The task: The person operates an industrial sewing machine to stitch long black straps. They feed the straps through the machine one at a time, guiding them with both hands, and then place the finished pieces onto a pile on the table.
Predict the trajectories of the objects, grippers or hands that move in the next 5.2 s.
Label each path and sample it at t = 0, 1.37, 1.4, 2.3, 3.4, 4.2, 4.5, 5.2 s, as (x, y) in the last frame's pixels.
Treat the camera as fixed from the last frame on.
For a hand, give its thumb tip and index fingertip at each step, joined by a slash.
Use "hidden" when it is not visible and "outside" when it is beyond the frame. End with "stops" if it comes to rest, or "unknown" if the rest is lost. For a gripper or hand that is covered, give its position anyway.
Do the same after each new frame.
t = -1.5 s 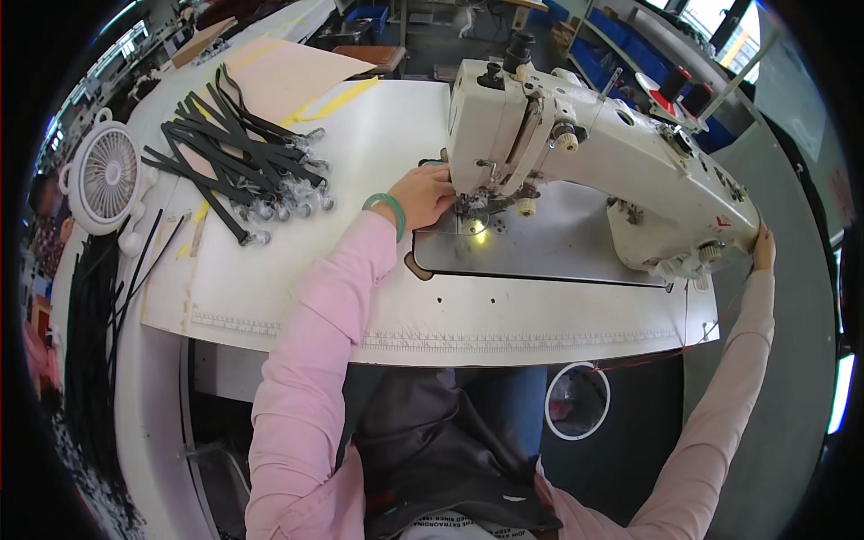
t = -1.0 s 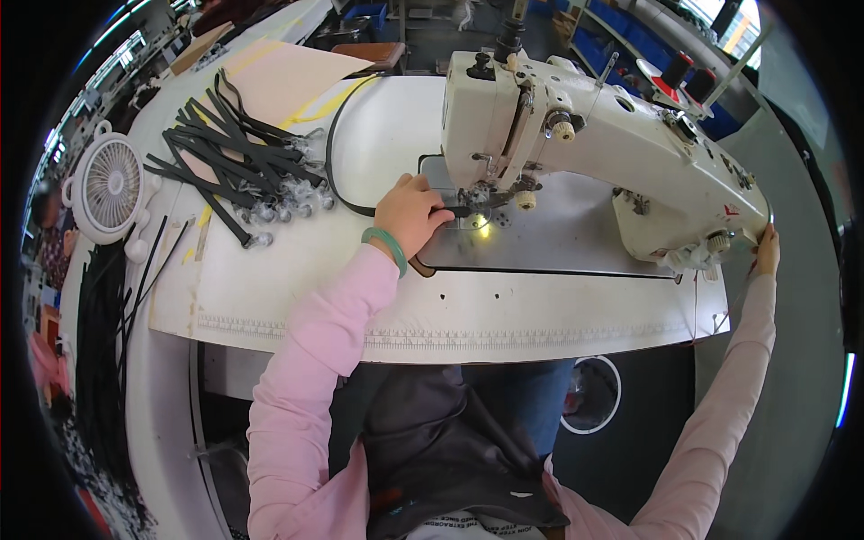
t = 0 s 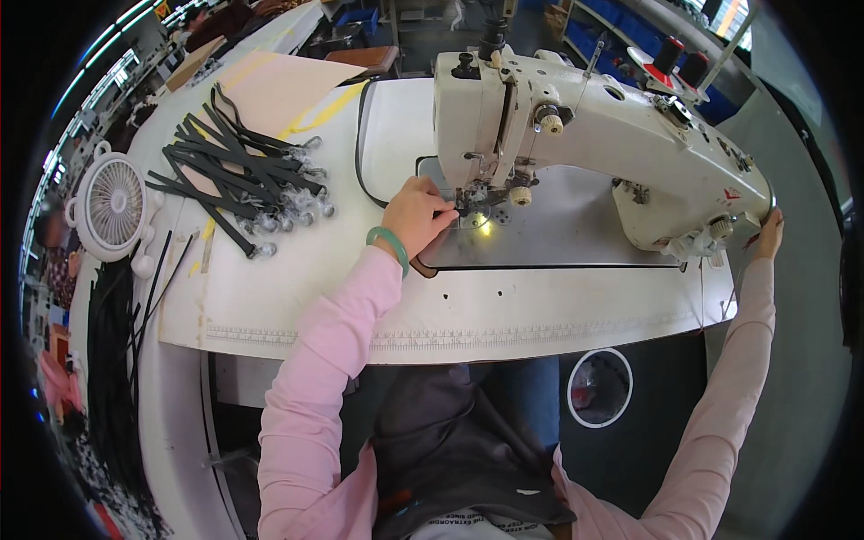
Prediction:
black strap with wrapped clasp: (359, 146) (368, 143) (370, 144) (455, 403) (492, 368) (482, 287) (481, 304) (479, 285)
metal thread snips on red cord: hidden hidden hidden (524, 362) (502, 327) (511, 356) stops
left hand: (452, 214)/(449, 210) (461, 207)/(458, 200) (462, 206)/(459, 200) (483, 296)/(474, 257) (488, 453)/(470, 432) (460, 295)/(467, 268) (465, 271)/(467, 237) (464, 267)/(466, 254)
right hand: (776, 207)/(769, 206) (780, 207)/(772, 214) (779, 211)/(772, 216) (513, 353)/(498, 335) (495, 324)/(486, 312) (495, 352)/(487, 336) (493, 343)/(482, 321) (491, 347)/(481, 325)

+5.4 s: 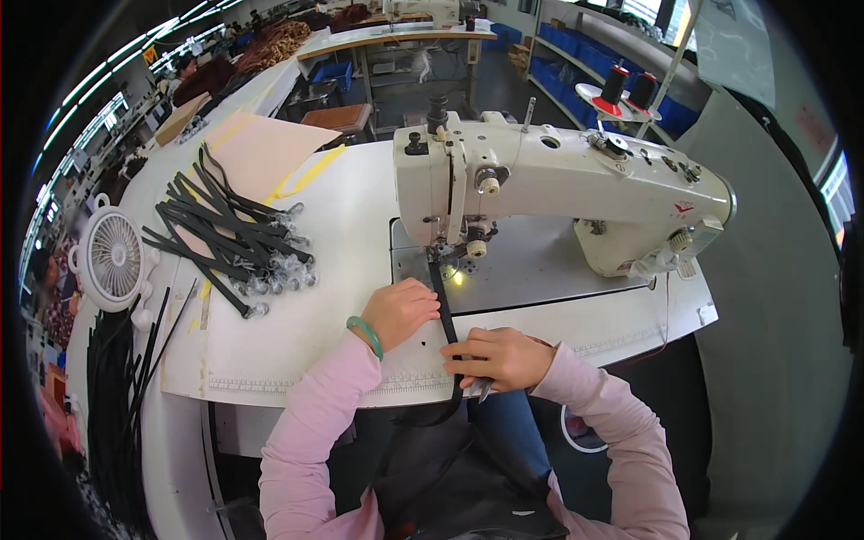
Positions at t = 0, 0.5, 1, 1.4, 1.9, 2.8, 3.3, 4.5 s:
black strap with wrapped clasp: (450, 331) (443, 318) (445, 296) (444, 293) (442, 288) (438, 284) (437, 276) (438, 261)
metal thread snips on red cord: (481, 389) (477, 385) (484, 385) (489, 385) (484, 385) (486, 366) (480, 328) hidden
left hand: (434, 318)/(436, 304) (432, 314)/(432, 289) (445, 314)/(443, 286) (445, 313)/(444, 283) (445, 315)/(443, 285) (438, 316)/(437, 289) (425, 304)/(439, 293) (433, 291)/(439, 278)
right hand: (467, 385)/(456, 367) (466, 384)/(456, 366) (474, 379)/(459, 366) (476, 376)/(461, 366) (476, 374)/(461, 365) (492, 358)/(457, 347) (486, 325)/(454, 311) (730, 226)/(720, 221)

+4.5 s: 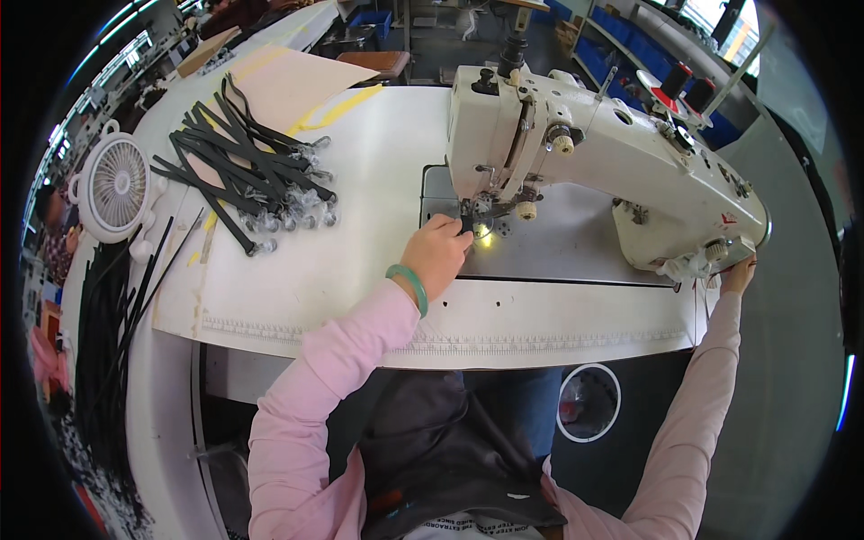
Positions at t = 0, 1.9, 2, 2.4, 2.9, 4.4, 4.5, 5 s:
black strap with wrapped clasp: (467, 219) (466, 214) (466, 214) (469, 211) (472, 212) (424, 132) (431, 131) (439, 126)
left hand: (457, 250)/(466, 237) (457, 240)/(463, 232) (454, 241)/(461, 231) (455, 239)/(463, 230) (455, 241)/(463, 230) (414, 199)/(418, 192) (429, 193)/(431, 190) (265, 267)/(271, 256)
right hand: (755, 249)/(746, 241) (762, 234)/(754, 234) (759, 235)/(751, 233) (767, 224)/(761, 228) (768, 224)/(762, 230) (762, 216)/(758, 219) (768, 237)/(762, 235) (733, 260)/(720, 253)

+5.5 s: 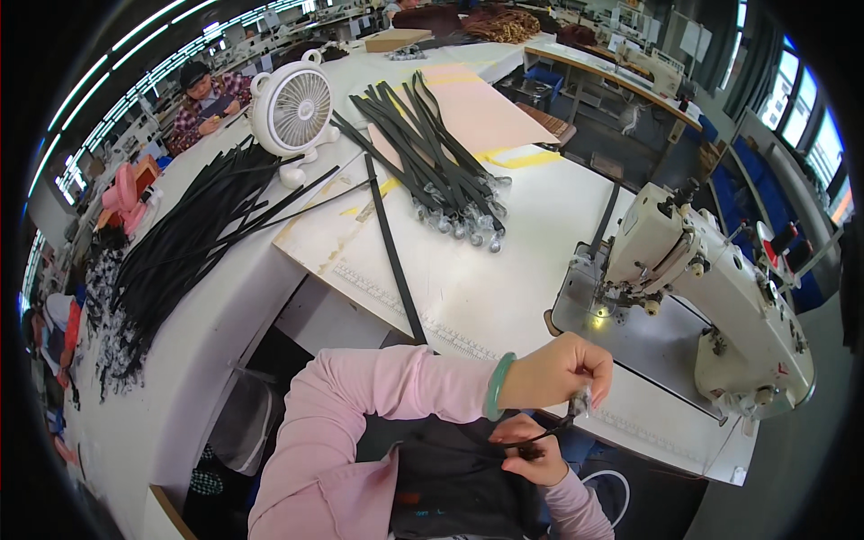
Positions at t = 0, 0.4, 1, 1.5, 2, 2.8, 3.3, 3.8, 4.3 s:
black strap with wrapped clasp: (416, 331) (537, 409) (569, 405) (551, 398) (559, 386) stops
metal thread snips on red cord: (528, 451) (535, 449) (546, 447) hidden hidden hidden hidden hidden hidden
left hand: (586, 397)/(580, 395) (514, 255)/(532, 245) (569, 322)/(581, 293) (572, 325)/(578, 315) (579, 320)/(591, 308) (579, 322)/(590, 309) (576, 323)/(589, 305) stops
right hand: (503, 467)/(511, 455) (504, 450)/(515, 449) (538, 445)/(551, 431) (802, 410)/(803, 405) (820, 362)/(817, 367) (801, 408)/(798, 405) (804, 404)/(799, 401) (812, 397)/(806, 398) (804, 401)/(801, 399)

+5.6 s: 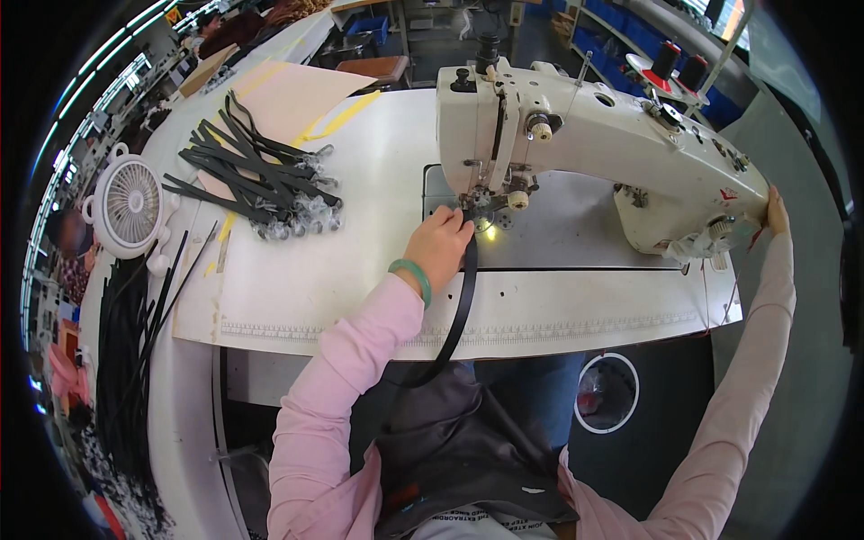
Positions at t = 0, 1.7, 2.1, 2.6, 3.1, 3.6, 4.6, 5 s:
black strap with wrapped clasp: hidden hidden hidden hidden hidden (390, 133) (383, 155) (249, 136)
black strap with wrapped clasp: (454, 337) (460, 336) (469, 337) (478, 337) (477, 305) (469, 320) (479, 320) (485, 303)
metal thread snips on red cord: hidden hidden (501, 330) (498, 326) (516, 296) (516, 278) (495, 309) (502, 309)
left hand: (454, 249)/(466, 226) (450, 252)/(461, 238) (446, 261)/(462, 246) (442, 250)/(462, 233) (451, 153)/(436, 133) (402, 192)/(395, 168) (403, 248)/(393, 194) (171, 224)/(170, 206)
right hand: (770, 183)/(768, 183) (751, 221)/(750, 216) (498, 320)/(479, 308) (486, 318)/(475, 304) (486, 300)/(479, 271) (498, 274)/(507, 261) (487, 303)/(472, 289) (494, 301)/(474, 286)

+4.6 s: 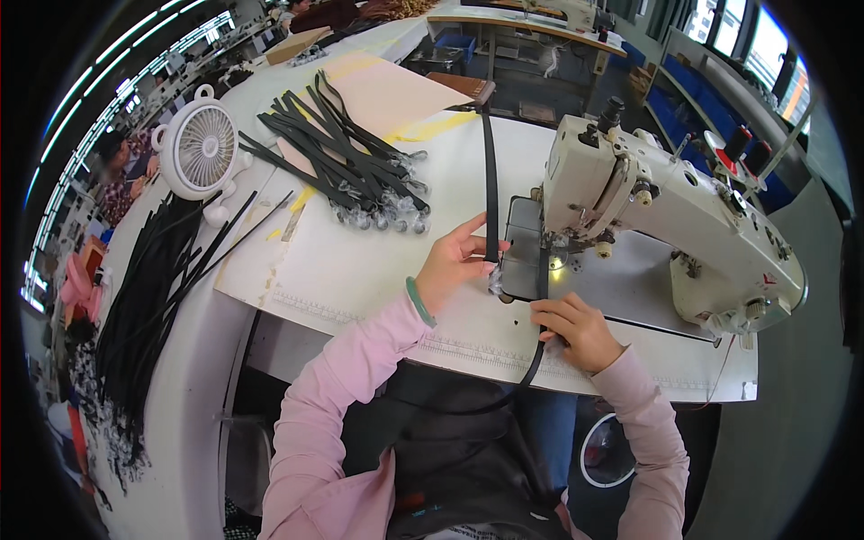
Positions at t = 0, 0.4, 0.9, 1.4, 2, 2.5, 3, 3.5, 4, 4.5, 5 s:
black strap with wrapped clasp: (490, 175) (361, 117) (164, 301) hidden hidden hidden hidden hidden hidden hidden hidden
black strap with wrapped clasp: (539, 351) (548, 337) (544, 337) (535, 354) (538, 337) (540, 338) (538, 338) (542, 308) (542, 289) (543, 279) (546, 268)
metal thread snips on red cord: (555, 344) (561, 345) (558, 345) (549, 352) (546, 361) (547, 361) (548, 361) (548, 360) (546, 360) (549, 362) (553, 333)
left hand: (488, 266)/(488, 214) (258, 175)/(260, 158) (115, 363)/(124, 358) (458, 312)/(477, 298) (530, 278)/(540, 270) (531, 305)/(543, 274) (534, 300)/(544, 271) (534, 297)/(544, 272) (533, 297)/(544, 272) (534, 302)/(546, 272) (534, 294)/(541, 276)
right hand: (548, 337)/(540, 320) (554, 337)/(543, 318) (550, 336)/(543, 321) (545, 345)/(540, 328) (541, 353)/(542, 340) (539, 354)/(542, 340) (547, 349)/(543, 338) (545, 345)/(541, 335) (551, 349)/(540, 336) (553, 348)/(544, 338) (562, 327)/(553, 314)

